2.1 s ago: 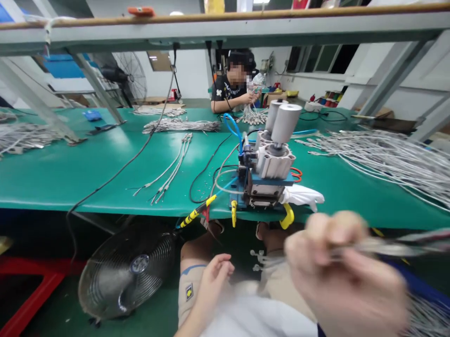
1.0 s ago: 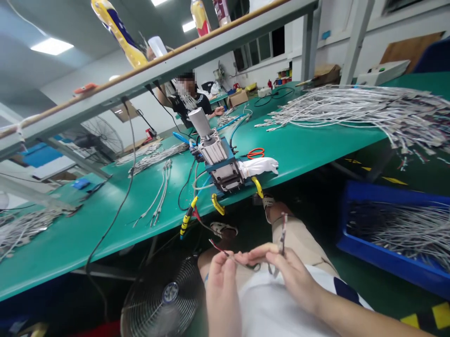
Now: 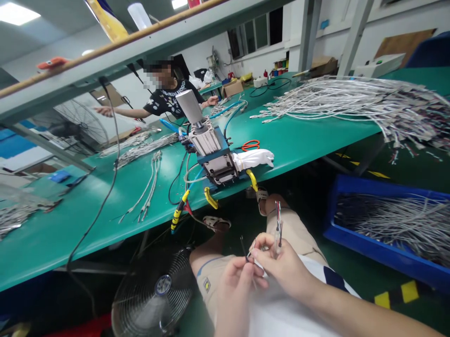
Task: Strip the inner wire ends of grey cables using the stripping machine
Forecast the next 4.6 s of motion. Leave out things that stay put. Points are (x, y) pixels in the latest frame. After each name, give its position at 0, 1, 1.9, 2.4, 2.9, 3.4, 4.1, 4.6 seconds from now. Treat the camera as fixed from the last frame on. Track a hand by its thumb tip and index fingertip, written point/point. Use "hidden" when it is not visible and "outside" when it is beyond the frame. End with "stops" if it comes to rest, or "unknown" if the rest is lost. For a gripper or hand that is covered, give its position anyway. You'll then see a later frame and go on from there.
left hand: (251, 262)/(252, 264) (256, 262)/(252, 266) (243, 265)/(250, 268) (245, 261)/(253, 268) (243, 263)/(250, 266) (248, 263)/(250, 270) stops
right hand: (251, 248)/(255, 254) (248, 247)/(253, 252) (259, 228)/(258, 234) (246, 246)/(250, 256) (250, 237)/(251, 244) (245, 248)/(248, 256) (243, 249)/(251, 262) (244, 251)/(251, 262)

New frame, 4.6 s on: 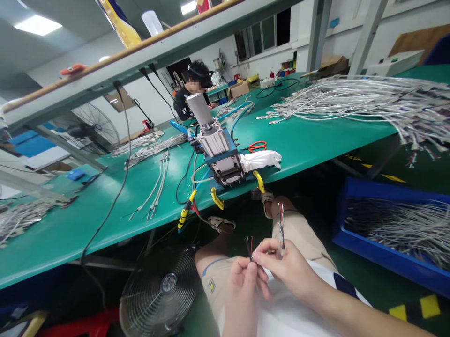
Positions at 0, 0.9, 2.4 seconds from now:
right hand: (251, 253)/(258, 263) (252, 241)/(254, 248) (248, 254)/(252, 265)

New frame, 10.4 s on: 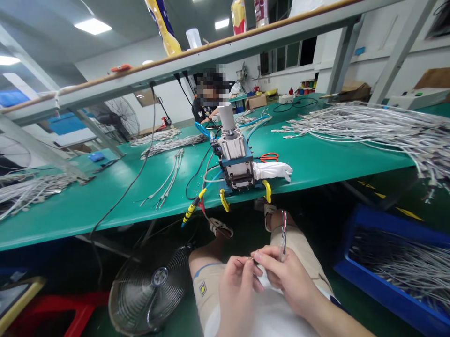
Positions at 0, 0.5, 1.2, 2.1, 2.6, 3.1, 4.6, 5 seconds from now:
grey cable with coloured inner wires: (277, 263) (270, 265) (270, 269) hidden hidden (274, 242) (247, 228) (247, 229)
left hand: (251, 258)/(253, 268) (242, 265)/(247, 276) (255, 259)/(255, 271) unknown
right hand: (253, 251)/(254, 267) (246, 259)/(250, 271) (256, 251)/(253, 262) unknown

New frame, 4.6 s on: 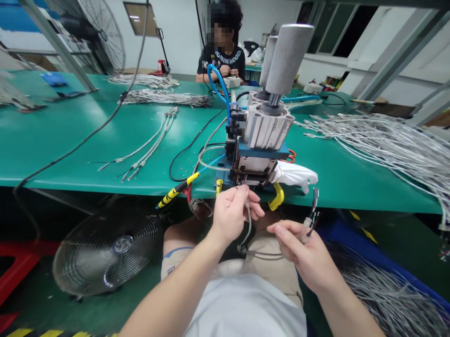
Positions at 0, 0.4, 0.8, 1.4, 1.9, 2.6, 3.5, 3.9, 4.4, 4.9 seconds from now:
grey cable with coloured inner wires: (247, 249) (247, 251) (247, 251) (247, 254) (246, 255) (247, 259) (269, 286) (269, 289) (272, 295) (273, 305)
left hand: (248, 183)/(258, 200) (249, 178)/(258, 192) (248, 178)/(259, 192) (249, 178)/(260, 192) (248, 179)/(258, 193) (248, 179)/(258, 193) (250, 262)/(262, 285) (250, 267)/(262, 288) (254, 273)/(265, 295) (258, 287)/(268, 307)
right hand: (275, 226)/(268, 230) (272, 231)/(265, 239) (273, 233)/(266, 241) (272, 237)/(265, 245) (272, 240)/(265, 249) (271, 246)/(263, 254) (266, 257)/(260, 261) (263, 259)/(257, 264) (265, 263)/(259, 271) (264, 273)/(258, 276)

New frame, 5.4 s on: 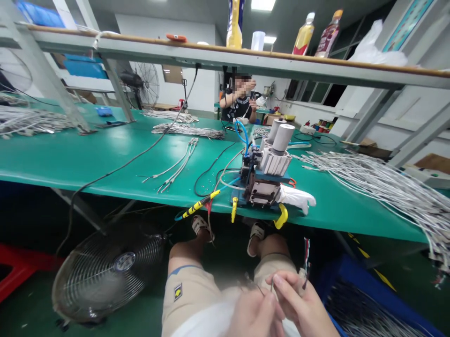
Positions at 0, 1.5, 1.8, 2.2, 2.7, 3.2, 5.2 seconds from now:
grey cable with coloured inner wires: (284, 305) (292, 297) (292, 299) (294, 299) (292, 297) (296, 303) (279, 311)
left hand: (274, 290)/(281, 319) (278, 290)/(286, 324) (278, 290)/(286, 323) (280, 290)/(288, 324) (279, 291)/(289, 322) (282, 293)/(289, 325) (258, 290)/(270, 317)
right hand: (275, 275)/(268, 283) (277, 277)/(269, 283) (275, 277)/(268, 283) (276, 276)/(271, 283) (274, 277)/(269, 285) (276, 280)/(271, 290) (286, 272)/(282, 276)

